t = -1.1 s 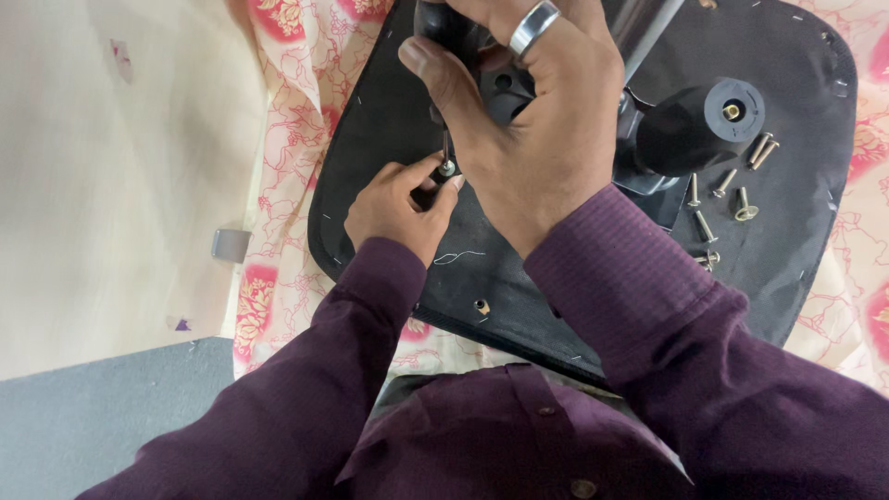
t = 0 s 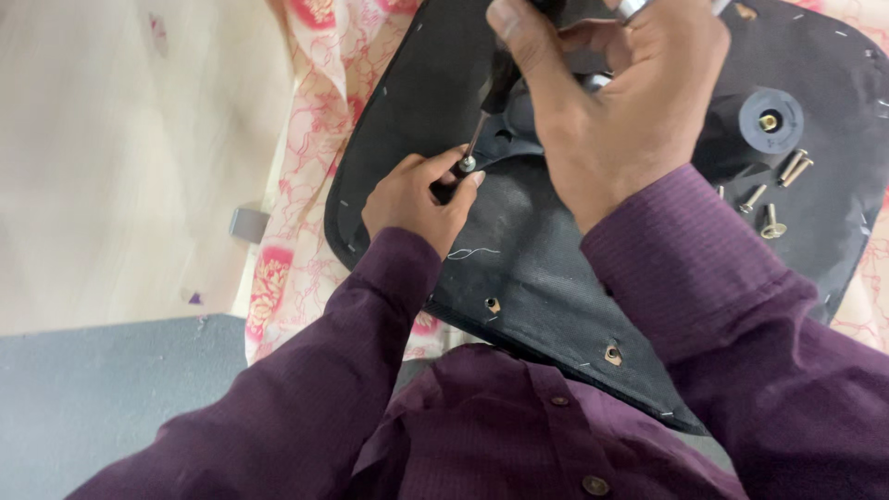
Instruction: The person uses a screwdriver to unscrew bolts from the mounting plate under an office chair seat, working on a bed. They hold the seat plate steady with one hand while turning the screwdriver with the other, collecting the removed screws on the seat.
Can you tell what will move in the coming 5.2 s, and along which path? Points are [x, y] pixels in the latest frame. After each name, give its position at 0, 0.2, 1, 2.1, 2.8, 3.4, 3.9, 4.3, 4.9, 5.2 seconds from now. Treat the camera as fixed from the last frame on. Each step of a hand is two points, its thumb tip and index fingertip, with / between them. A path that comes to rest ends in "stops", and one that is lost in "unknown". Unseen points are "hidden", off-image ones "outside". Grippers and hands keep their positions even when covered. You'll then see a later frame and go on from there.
black-handled screwdriver: [501, 72] [504, 80] [489, 74] [494, 56] [486, 59] [490, 53] [490, 52] [490, 49] [499, 48] [490, 49]
right hand: [519, 33]/[529, 14] [523, 39]/[533, 24] [503, 33]/outside [497, 17]/outside [471, 11]/outside [485, 8]/outside [500, 4]/outside outside outside outside

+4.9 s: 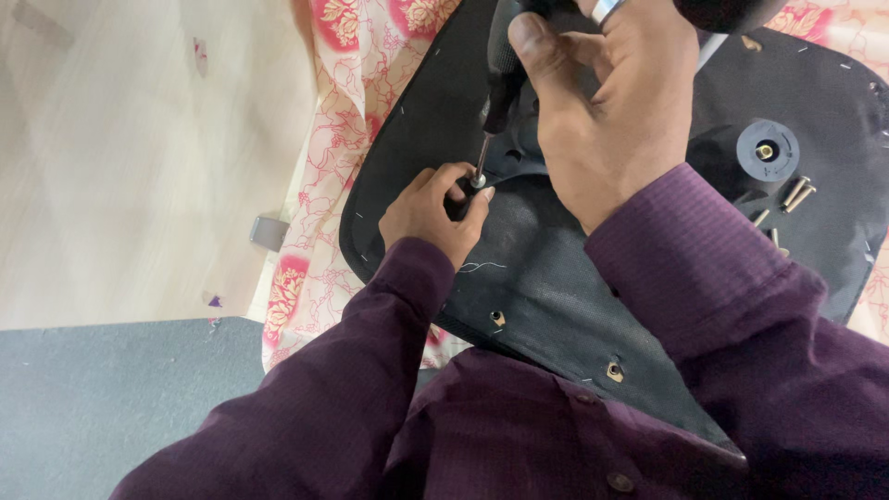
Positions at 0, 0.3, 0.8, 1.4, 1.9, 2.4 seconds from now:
right hand: [522, 25]/outside [505, 35]/outside [513, 28]/outside [491, 45]/[506, 3] [485, 50]/[517, 18] [492, 49]/[513, 3]

